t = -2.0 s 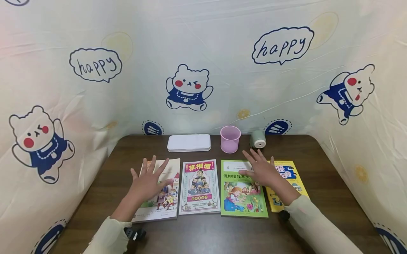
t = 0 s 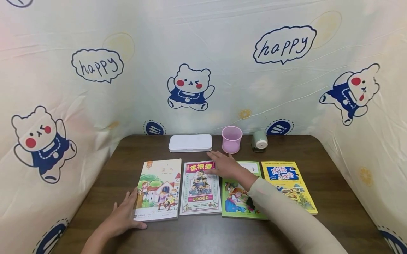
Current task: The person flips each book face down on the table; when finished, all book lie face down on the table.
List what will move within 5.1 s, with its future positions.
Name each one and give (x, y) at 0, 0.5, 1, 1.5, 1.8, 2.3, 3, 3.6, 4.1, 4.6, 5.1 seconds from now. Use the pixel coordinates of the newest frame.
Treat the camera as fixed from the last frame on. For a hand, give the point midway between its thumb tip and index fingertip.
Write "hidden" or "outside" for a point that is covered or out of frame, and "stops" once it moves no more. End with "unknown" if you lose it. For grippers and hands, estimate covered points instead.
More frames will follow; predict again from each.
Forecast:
cream book with cartoon house cover: (158, 188) (158, 188) (158, 188) (158, 188) (158, 188) (158, 188) (157, 186) (157, 184) (158, 183) (159, 183) (161, 181)
left hand: (135, 207) (135, 207) (135, 207) (136, 207) (135, 207) (136, 205) (135, 203) (134, 198) (134, 193) (136, 189) (139, 189)
right hand: (200, 162) (190, 163) (180, 163) (172, 165) (172, 166) unknown

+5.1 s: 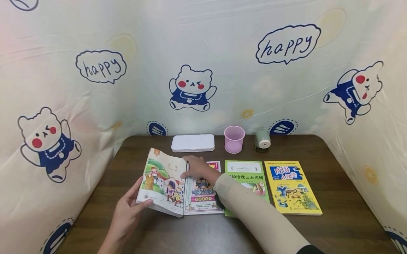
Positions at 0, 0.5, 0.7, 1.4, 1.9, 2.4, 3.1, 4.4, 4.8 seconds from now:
cream book with cartoon house cover: (163, 181) (164, 180) (165, 180) (166, 180) (167, 180) (162, 181) (155, 180) (160, 184) (158, 187)
left hand: (141, 189) (142, 188) (143, 188) (147, 189) (150, 190) (150, 191) (150, 197) (167, 202) (168, 204)
right hand: (175, 166) (174, 166) (172, 165) (160, 153) (156, 143) (152, 144) (155, 147) (169, 158) (171, 161)

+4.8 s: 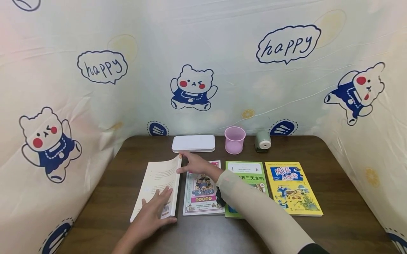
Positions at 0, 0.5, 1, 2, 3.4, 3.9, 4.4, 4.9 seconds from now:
right hand: (172, 161) (174, 163) (176, 166) (177, 166) (187, 168) (197, 168) (206, 167) (210, 168)

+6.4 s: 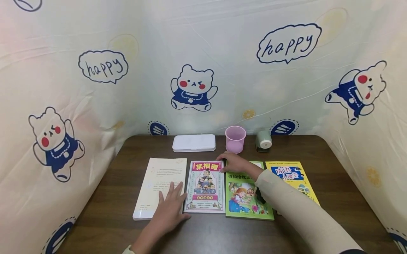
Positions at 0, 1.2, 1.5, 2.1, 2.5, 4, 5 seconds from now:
left hand: (183, 206) (183, 200) (185, 194) (188, 188) (188, 185) (191, 187) (194, 194)
right hand: (213, 166) (213, 166) (213, 166) (213, 166) (213, 166) (207, 164) (196, 155)

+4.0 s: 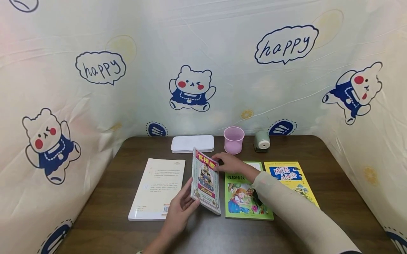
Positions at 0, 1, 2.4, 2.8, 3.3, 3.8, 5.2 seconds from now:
pale book with pink title banner: (206, 180) (203, 181) (192, 181) (194, 181) (200, 182) (204, 184) (208, 190)
left hand: (190, 187) (193, 194) (190, 198) (195, 201) (198, 200) (203, 203) (199, 213)
right hand: (206, 165) (195, 156) (193, 151) (196, 153) (201, 154) (205, 157) (212, 164)

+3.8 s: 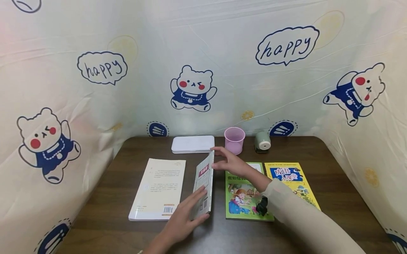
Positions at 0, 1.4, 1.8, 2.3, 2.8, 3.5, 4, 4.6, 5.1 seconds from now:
left hand: (202, 203) (198, 214) (195, 212) (192, 210) stops
right hand: (205, 157) (213, 164) (214, 166) (213, 168) stops

